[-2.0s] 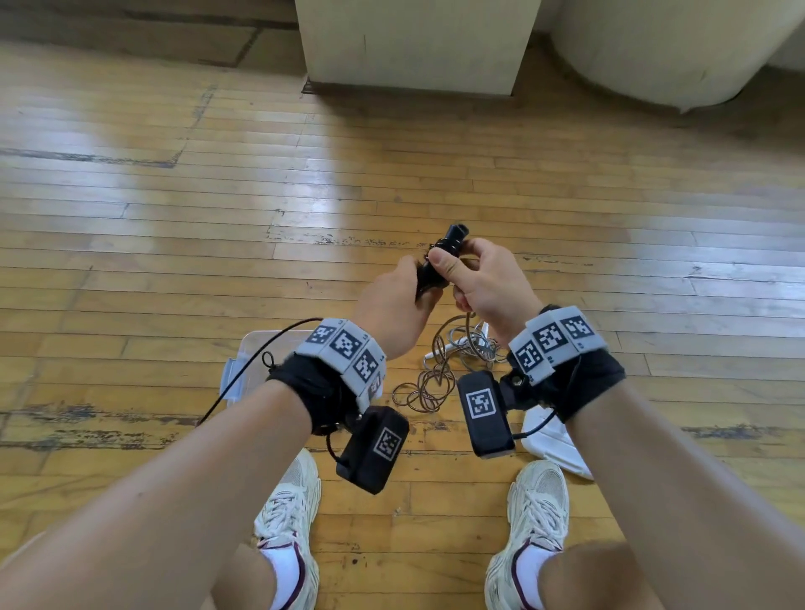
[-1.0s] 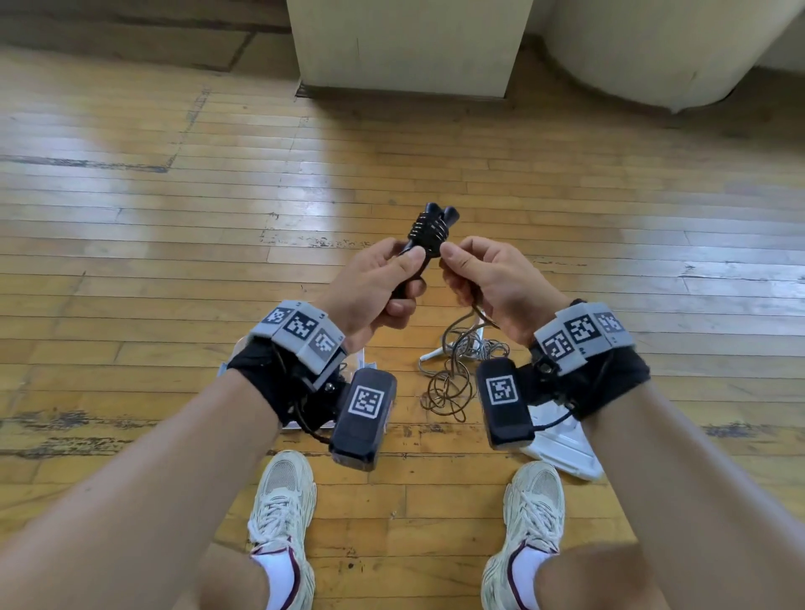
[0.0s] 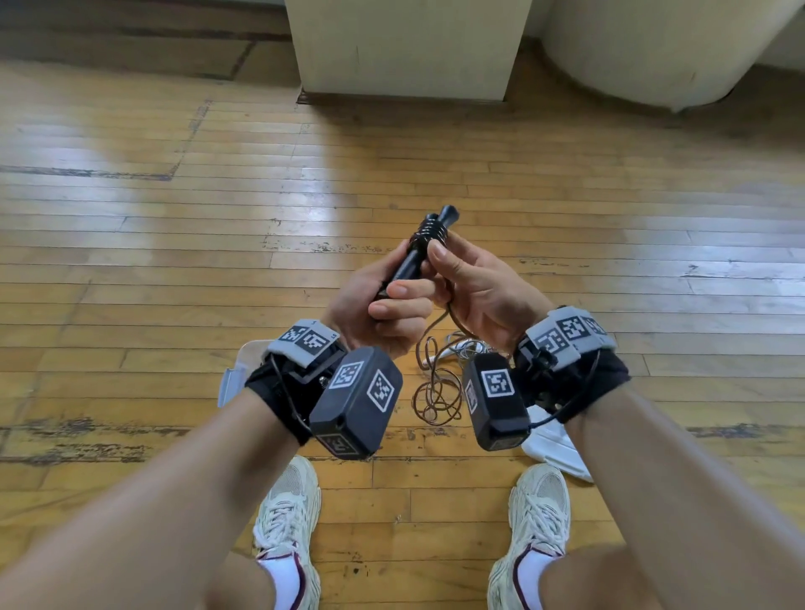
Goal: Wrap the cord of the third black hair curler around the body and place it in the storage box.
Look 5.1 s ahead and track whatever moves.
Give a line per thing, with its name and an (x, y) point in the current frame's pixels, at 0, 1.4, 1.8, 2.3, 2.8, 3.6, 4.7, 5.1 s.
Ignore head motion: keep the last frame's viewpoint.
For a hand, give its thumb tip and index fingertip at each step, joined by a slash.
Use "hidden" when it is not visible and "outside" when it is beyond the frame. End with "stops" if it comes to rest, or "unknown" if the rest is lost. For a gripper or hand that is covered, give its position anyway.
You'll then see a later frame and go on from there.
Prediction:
black hair curler with cord: (416, 253) (447, 251) (436, 254) (424, 249) (446, 238) (453, 265) (443, 292) (406, 295)
left hand: (417, 243)/(436, 269) (443, 279)/(415, 252) (436, 279)/(415, 276) (423, 266)/(406, 279) (429, 239)/(452, 274) (450, 312)/(420, 258) (445, 308)/(417, 311) (400, 314)/(394, 294)
right hand: (432, 247)/(416, 235) (461, 246)/(460, 247) (447, 243)/(451, 255) (437, 264)/(435, 272) (454, 237)/(455, 245) (447, 251)/(456, 256) (456, 287)/(452, 331) (438, 327)/(417, 344)

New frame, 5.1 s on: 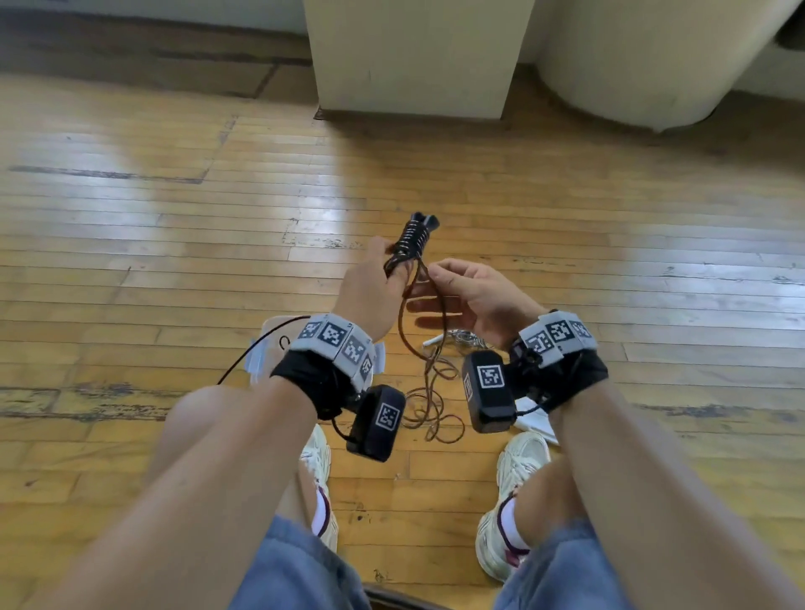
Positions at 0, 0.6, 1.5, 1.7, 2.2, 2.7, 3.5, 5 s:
black hair curler with cord: (407, 248) (427, 258) (425, 250) (434, 248) (429, 253) (422, 246) (432, 264) (430, 266)
left hand: (403, 261)/(399, 248) (422, 270)/(414, 258) (413, 245)/(430, 262) (416, 251)/(409, 262) (420, 267)/(413, 268) (409, 250)/(411, 258) (421, 279)/(411, 270) (423, 289)/(408, 271)
right hand: (429, 266)/(414, 280) (447, 267)/(441, 288) (437, 249)/(429, 246) (441, 247)/(439, 248) (435, 248)/(433, 271) (424, 254)/(427, 275) (434, 248)/(430, 280) (428, 260)/(434, 270)

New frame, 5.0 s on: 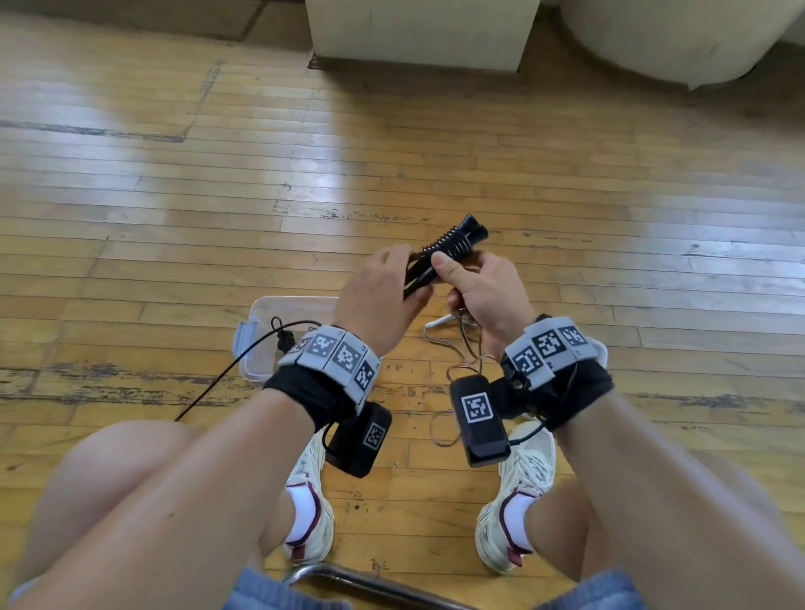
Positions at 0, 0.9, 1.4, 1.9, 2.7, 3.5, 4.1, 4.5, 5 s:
black hair curler with cord: (439, 255) (419, 229) (426, 235) (430, 229) (432, 245) (426, 238) (437, 252) (435, 249) (431, 248)
left hand: (430, 283)/(413, 260) (396, 233)/(420, 256) (400, 238)/(410, 247) (401, 237)/(416, 241) (439, 263)/(411, 258) (400, 232)/(428, 256) (424, 281)/(415, 256) (432, 261)/(417, 258) (401, 250)/(410, 266)
right hand: (437, 250)/(443, 260) (427, 249)/(423, 259) (440, 248)/(427, 242) (438, 245)/(426, 232) (435, 248)/(429, 254) (429, 252)/(437, 233) (432, 251)/(450, 253) (435, 246)/(452, 251) (432, 248)/(454, 242)

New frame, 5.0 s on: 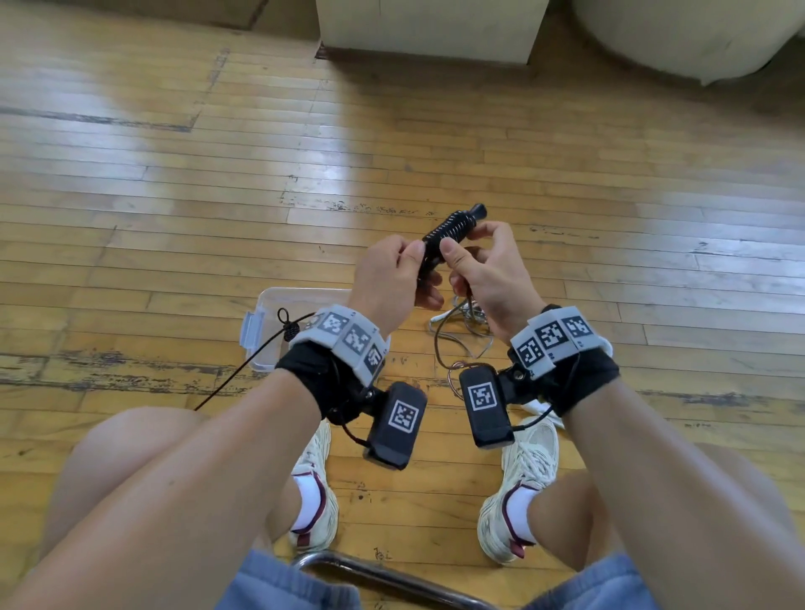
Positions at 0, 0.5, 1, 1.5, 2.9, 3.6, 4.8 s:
black hair curler with cord: (443, 240) (455, 231) (449, 237) (451, 229) (443, 254) (425, 266) (421, 262)
left hand: (413, 242)/(422, 257) (423, 241)/(431, 254) (440, 252)/(415, 258) (425, 236)/(424, 270) (451, 261)/(450, 239) (436, 272)/(428, 254) (442, 274)/(435, 243)
right hand: (444, 239)/(466, 234) (447, 237)/(460, 233) (458, 226)/(450, 263) (442, 239)/(439, 269) (474, 252)/(451, 261) (452, 268)/(443, 288) (451, 255)/(444, 272)

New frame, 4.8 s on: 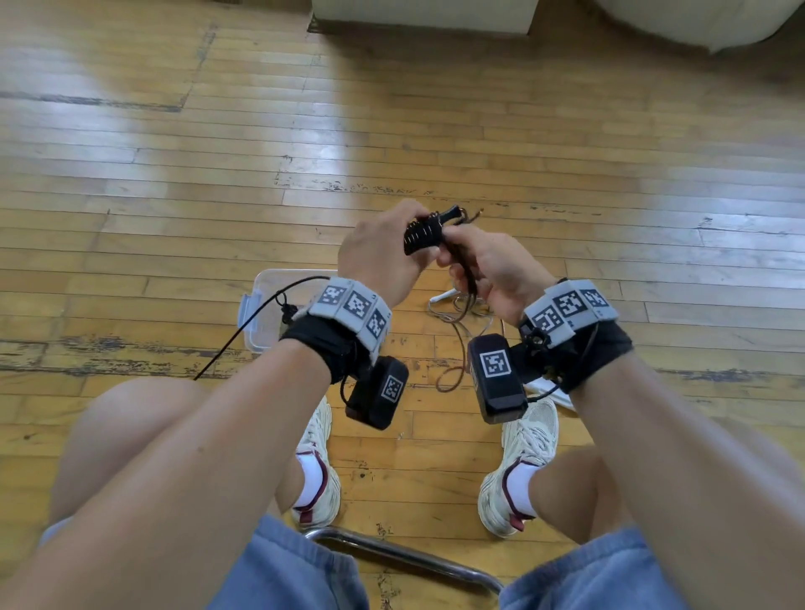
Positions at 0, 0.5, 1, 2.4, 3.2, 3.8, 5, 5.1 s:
black hair curler with cord: (416, 235) (440, 256) (423, 232) (426, 236) (430, 229) (424, 280) (443, 258) (441, 256)
left hand: (438, 248)/(430, 216) (457, 268)/(461, 226) (438, 235)/(431, 206) (445, 259)/(423, 222) (446, 233)/(437, 226) (425, 300)/(440, 280) (458, 225)/(461, 250) (454, 221)/(455, 246)
right hand: (447, 227)/(440, 246) (467, 219)/(460, 262) (462, 247)/(455, 255) (447, 250)/(442, 267) (439, 243)/(441, 258) (443, 278)/(449, 290) (454, 259)/(452, 281) (452, 255)/(450, 275)

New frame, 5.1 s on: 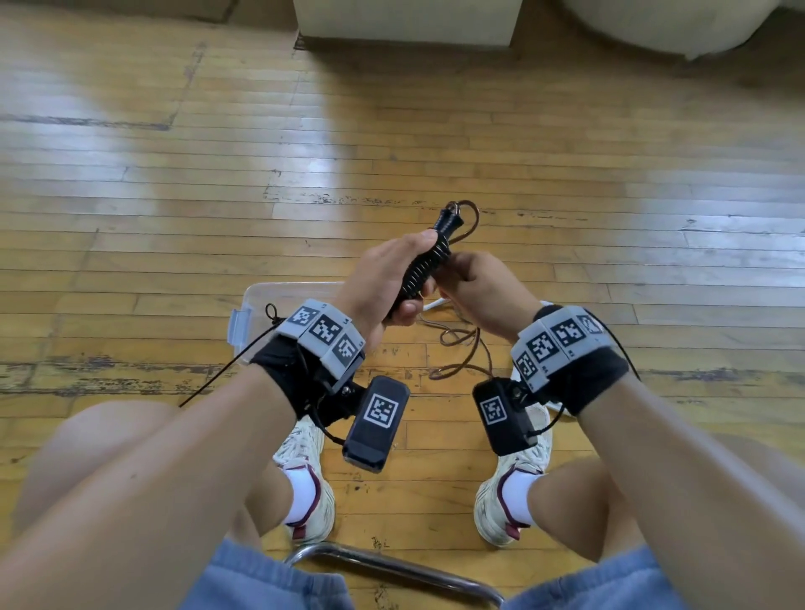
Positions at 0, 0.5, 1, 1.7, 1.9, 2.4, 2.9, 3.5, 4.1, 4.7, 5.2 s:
black hair curler with cord: (421, 267) (405, 254) (418, 244) (414, 256) (404, 250) (408, 302) (433, 335) (433, 269) (412, 273) (425, 308) (427, 302)
left hand: (432, 233)/(435, 257) (417, 223)/(428, 241) (429, 208)/(438, 240) (424, 228)/(424, 248) (429, 251)/(404, 244) (413, 307)/(400, 301) (468, 337)/(433, 331) (438, 245)/(447, 246) (420, 291)/(419, 250) (461, 320)/(425, 292) (454, 316)/(440, 291)
right hand: (433, 266)/(432, 285) (441, 226)/(420, 254) (447, 216)/(426, 254) (443, 255)/(441, 264) (449, 253)/(447, 279) (436, 308)/(435, 306) (435, 320)/(443, 318) (460, 267)/(458, 293) (448, 294)/(449, 310) (454, 282)/(427, 283) (455, 270)/(458, 270)

